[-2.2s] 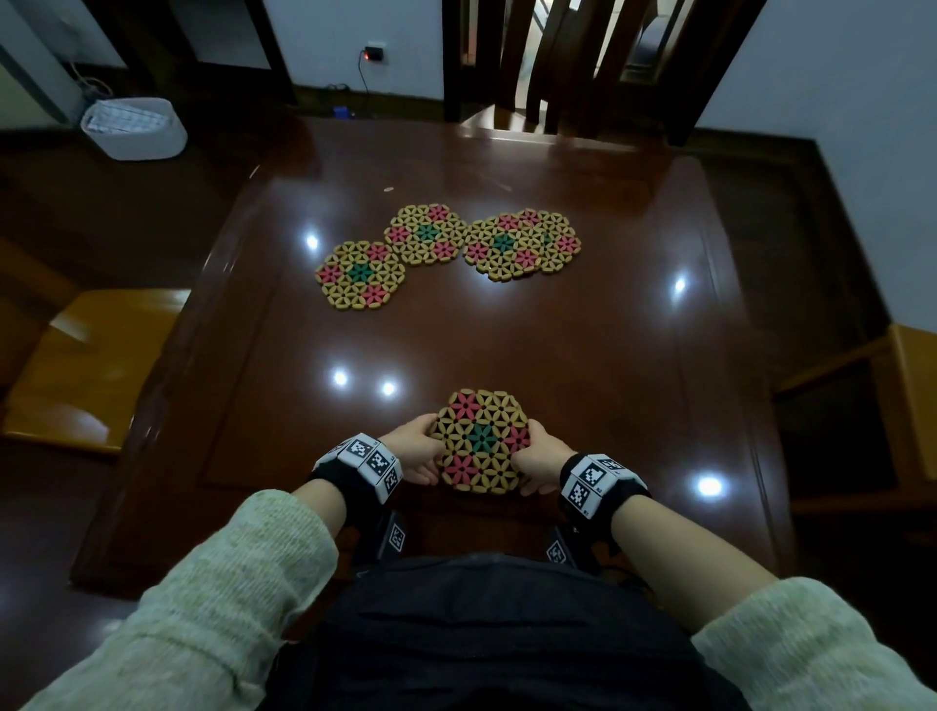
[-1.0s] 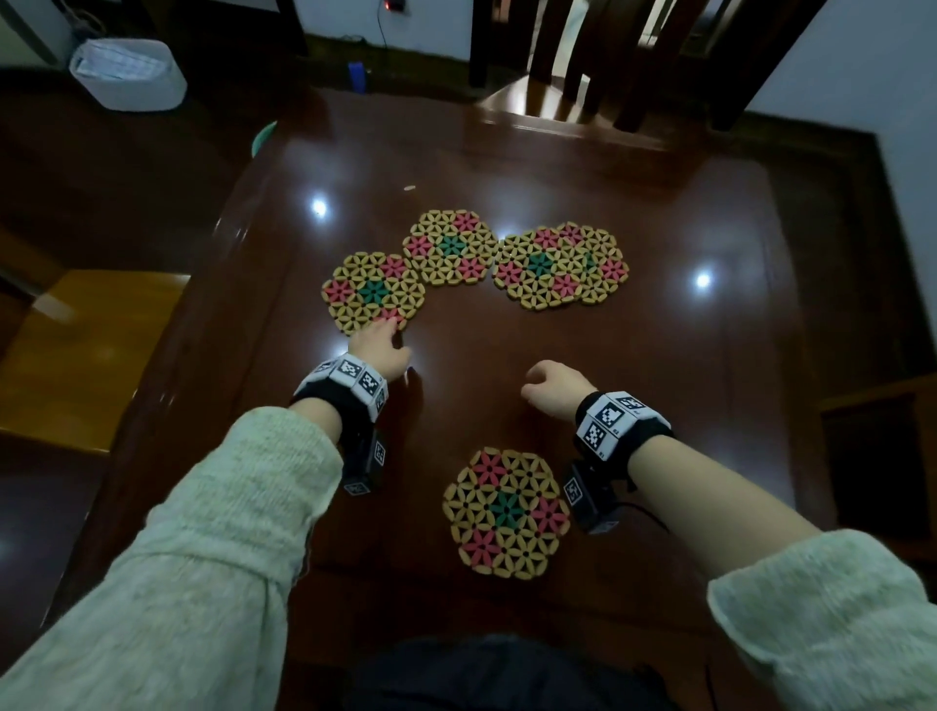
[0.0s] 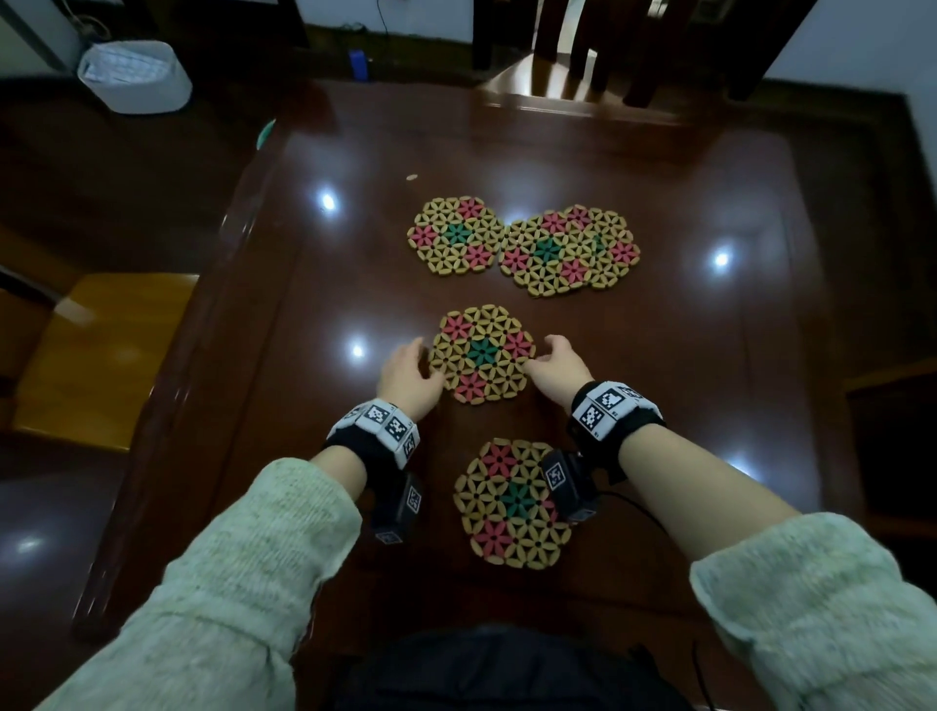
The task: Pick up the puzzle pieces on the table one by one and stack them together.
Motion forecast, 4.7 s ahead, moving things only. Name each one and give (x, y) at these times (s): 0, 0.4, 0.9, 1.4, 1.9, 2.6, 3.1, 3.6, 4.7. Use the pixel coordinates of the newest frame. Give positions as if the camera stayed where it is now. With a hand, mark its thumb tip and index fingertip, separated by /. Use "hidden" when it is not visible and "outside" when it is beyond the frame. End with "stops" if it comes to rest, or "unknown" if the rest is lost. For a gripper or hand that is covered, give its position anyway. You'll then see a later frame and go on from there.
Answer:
hexagonal bamboo flower-pattern mat: (482, 353) (480, 362) (523, 412) (531, 509) (525, 536) (522, 520) stops
left hand: (444, 366)/(429, 339) (442, 357)/(433, 355) (476, 390)/(467, 381) (480, 469)/(475, 455) (487, 479)/(479, 465) (474, 472)/(462, 457) (475, 470)/(468, 456) (476, 472)/(470, 456) (478, 472)/(478, 457)
right hand: (523, 359)/(548, 339) (526, 360)/(523, 350) (580, 395)/(580, 379) (588, 470)/(589, 460) (573, 496)/(571, 494) (573, 489)/(574, 477) (568, 491)/(571, 480) (568, 495)/(571, 485) (566, 495)/(556, 475)

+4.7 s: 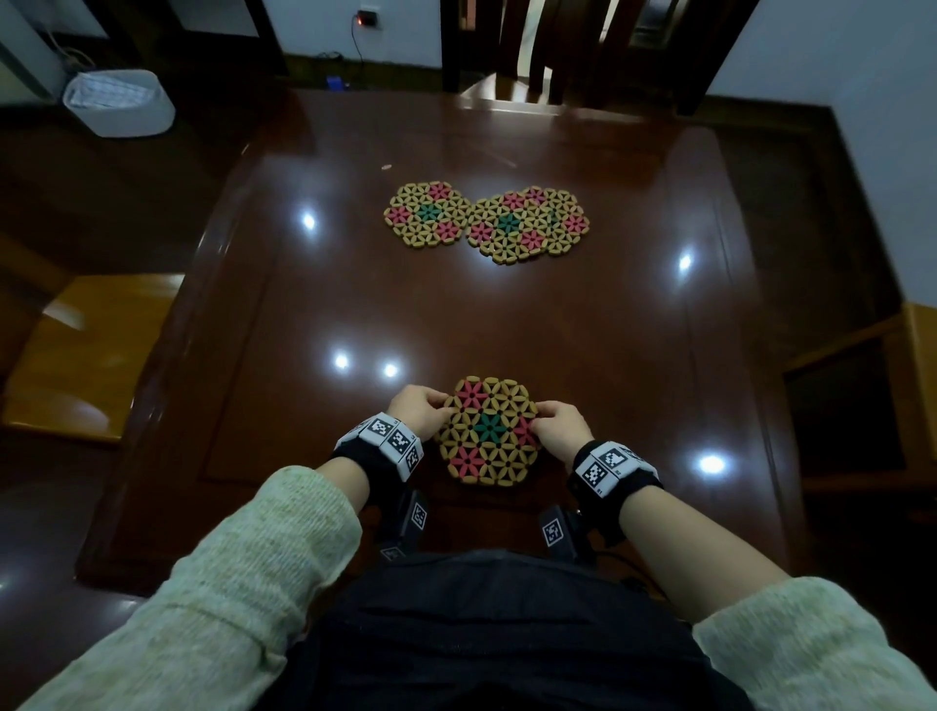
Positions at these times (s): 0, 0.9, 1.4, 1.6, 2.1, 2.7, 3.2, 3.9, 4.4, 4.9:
left hand: (453, 407)/(453, 398) (452, 408)/(452, 401) (444, 410)/(432, 398) (437, 425)/(427, 414) (440, 433)/(432, 416) (443, 432)/(442, 425) (444, 434)/(443, 414) (446, 435)/(442, 425) stops
right hand: (531, 423)/(523, 411) (515, 413)/(521, 407) (534, 424)/(548, 404) (540, 434)/(557, 417) (533, 437)/(534, 431) (533, 441)/(529, 437) (535, 438)/(534, 415) (532, 446)/(535, 425) stops

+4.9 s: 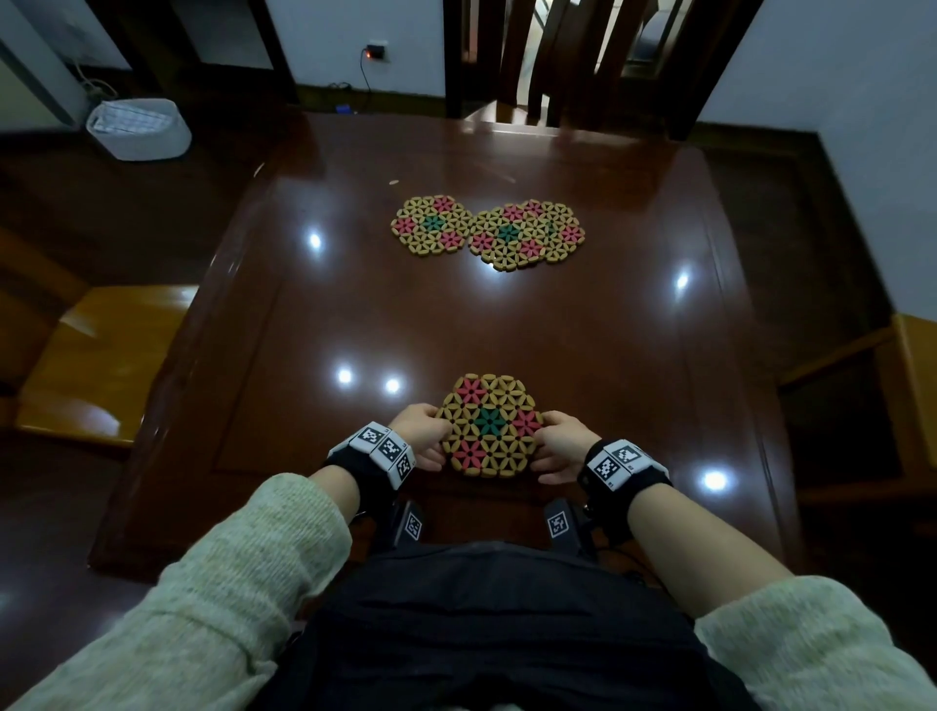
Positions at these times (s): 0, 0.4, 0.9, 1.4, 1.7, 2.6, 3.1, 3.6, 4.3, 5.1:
hexagonal bamboo flower-pattern mat: (507, 236) (507, 236) (507, 236) (507, 236) (507, 236) (504, 235) (508, 258) (500, 374) (491, 423) (490, 422)
left hand: (450, 430)/(447, 419) (450, 425)/(447, 413) (447, 427)/(448, 408) (420, 362)/(419, 363) (449, 301)/(453, 305) (498, 247)/(474, 233) (480, 256)/(456, 250) (470, 357)/(462, 357) (459, 403)/(444, 397) (455, 399)/(444, 393)
right hand: (538, 441)/(532, 420) (528, 441)/(531, 416) (524, 441)/(531, 414) (547, 381)/(554, 368) (527, 300)/(537, 293) (532, 237)/(544, 230) (537, 252)/(546, 254) (536, 362)/(539, 357) (531, 404)/(536, 401) (533, 406)/(537, 405)

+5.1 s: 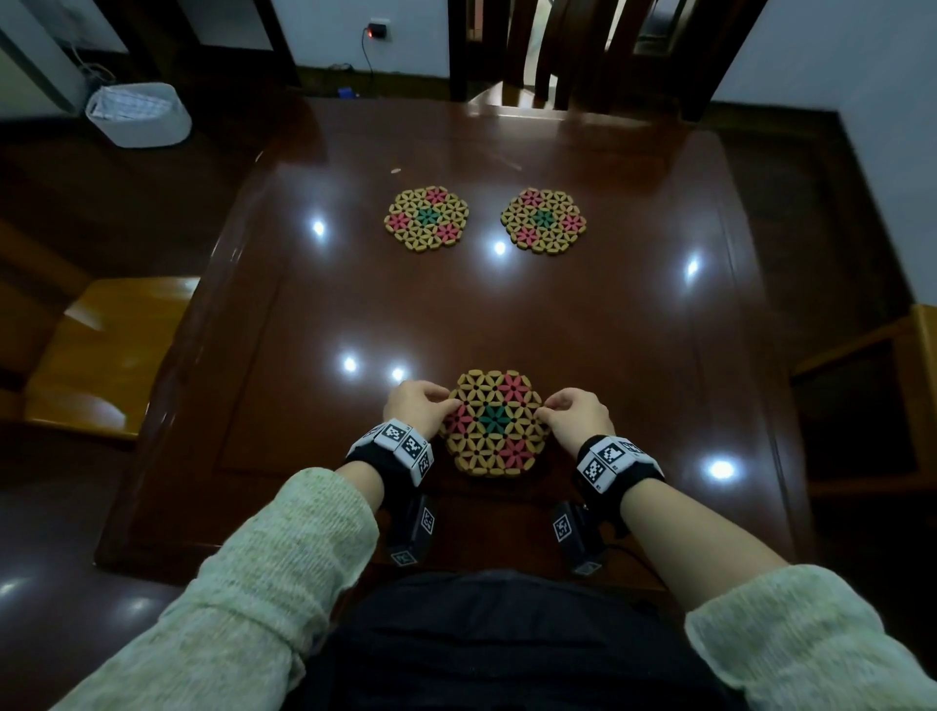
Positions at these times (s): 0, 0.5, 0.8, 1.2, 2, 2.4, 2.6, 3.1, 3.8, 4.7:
hexagonal bamboo flower-pattern mat: (543, 220) (543, 220) (543, 220) (543, 220) (543, 220) (543, 220) (543, 220) (543, 220) (542, 219) (508, 297)
left hand: (459, 398)/(448, 391) (459, 397)/(451, 389) (459, 397)/(451, 389) (460, 397)/(456, 390) (439, 403)/(439, 409) (437, 412)/(435, 413) (435, 413)/(433, 414) (419, 386)/(427, 394) (483, 285)/(488, 282) (476, 288)/(462, 292)
right hand: (539, 405)/(543, 403) (540, 408)/(543, 403) (540, 409)/(543, 403) (535, 412)/(536, 408) (549, 406)/(549, 411) (543, 411)/(540, 422) (542, 409)/(546, 417) (562, 384)/(568, 391) (530, 249)/(539, 223) (531, 290)/(552, 273)

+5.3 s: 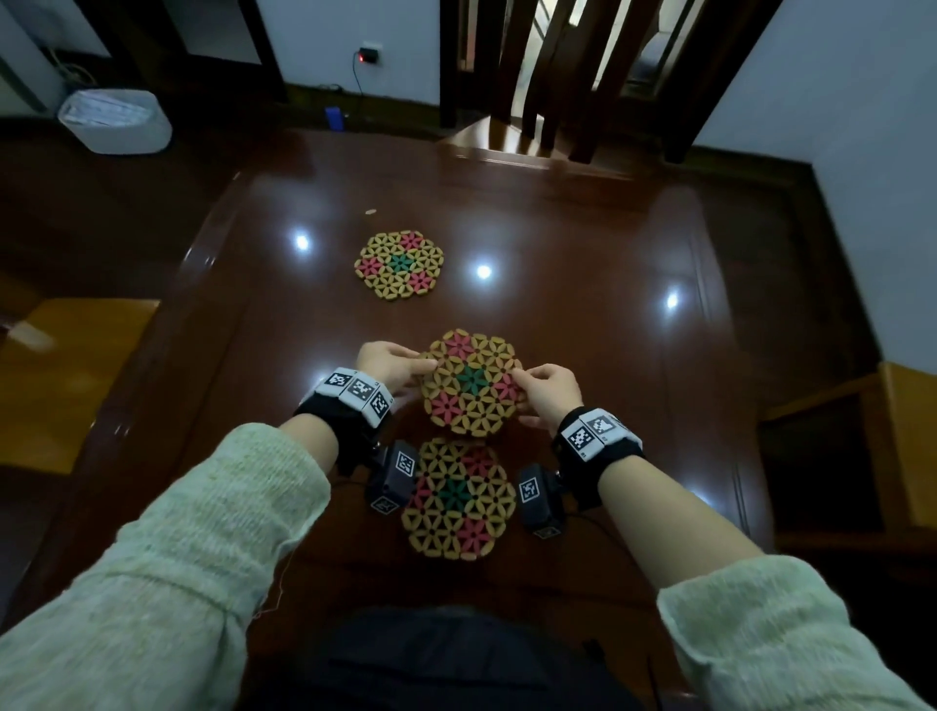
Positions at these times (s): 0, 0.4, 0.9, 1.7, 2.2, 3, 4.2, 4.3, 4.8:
hexagonal bamboo flower-pattern mat: (471, 381) (455, 493) (455, 510) (457, 501) stops
left hand: (438, 366)/(424, 362) (417, 469)/(406, 463) (417, 488)/(407, 488) (412, 477)/(401, 476) (412, 480)/(398, 469) (409, 483)/(400, 467) (411, 484)/(403, 476) stops
right hand: (513, 368)/(515, 379) (501, 480)/(506, 480) (504, 497)/(510, 493) (501, 493)/(508, 485) (511, 494)/(505, 465) (510, 496)/(505, 462) (488, 500)/(511, 480) (489, 501)/(510, 483) (489, 502)/(510, 488)

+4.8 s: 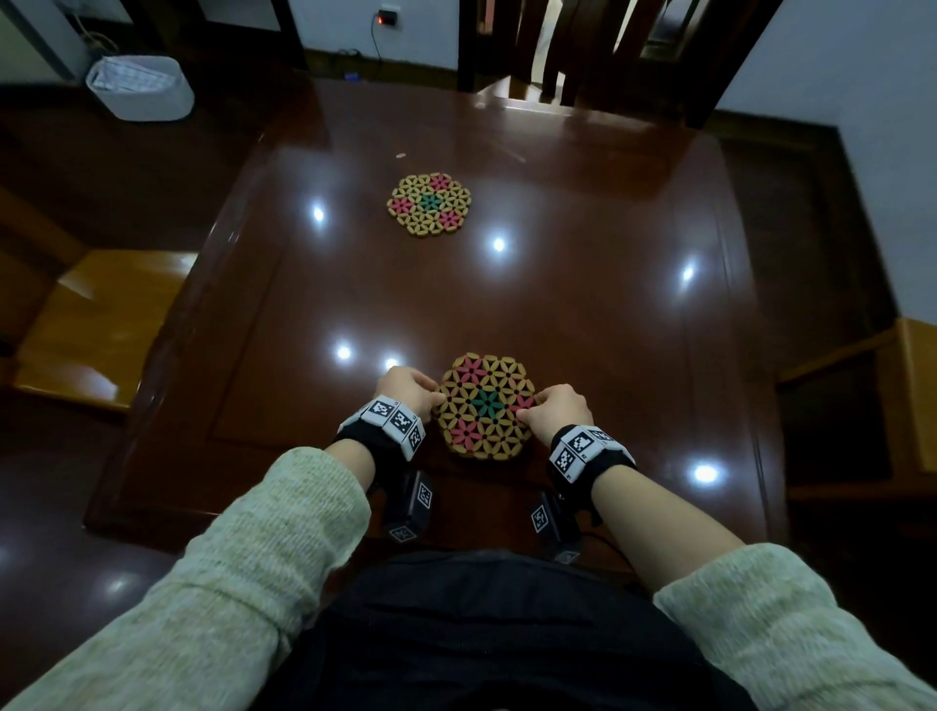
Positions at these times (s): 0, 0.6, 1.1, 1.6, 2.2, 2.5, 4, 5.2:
hexagonal bamboo flower-pattern mat: (429, 204) (429, 204) (429, 204) (439, 229) (454, 291) (460, 302) (488, 409) (486, 403)
left hand: (443, 396)/(437, 389) (434, 359)/(416, 367) (437, 252)/(422, 227) (444, 256)/(448, 256) (434, 302)/(410, 290) (432, 294)/(422, 297) (443, 398)/(442, 381) (437, 386)/(435, 384)
right hand: (517, 410)/(536, 402) (520, 360)/(542, 363) (497, 263)/(498, 257) (496, 269)/(495, 263) (483, 276)/(505, 272) (488, 277)/(500, 287) (533, 399)/(537, 393) (538, 392)/(539, 386)

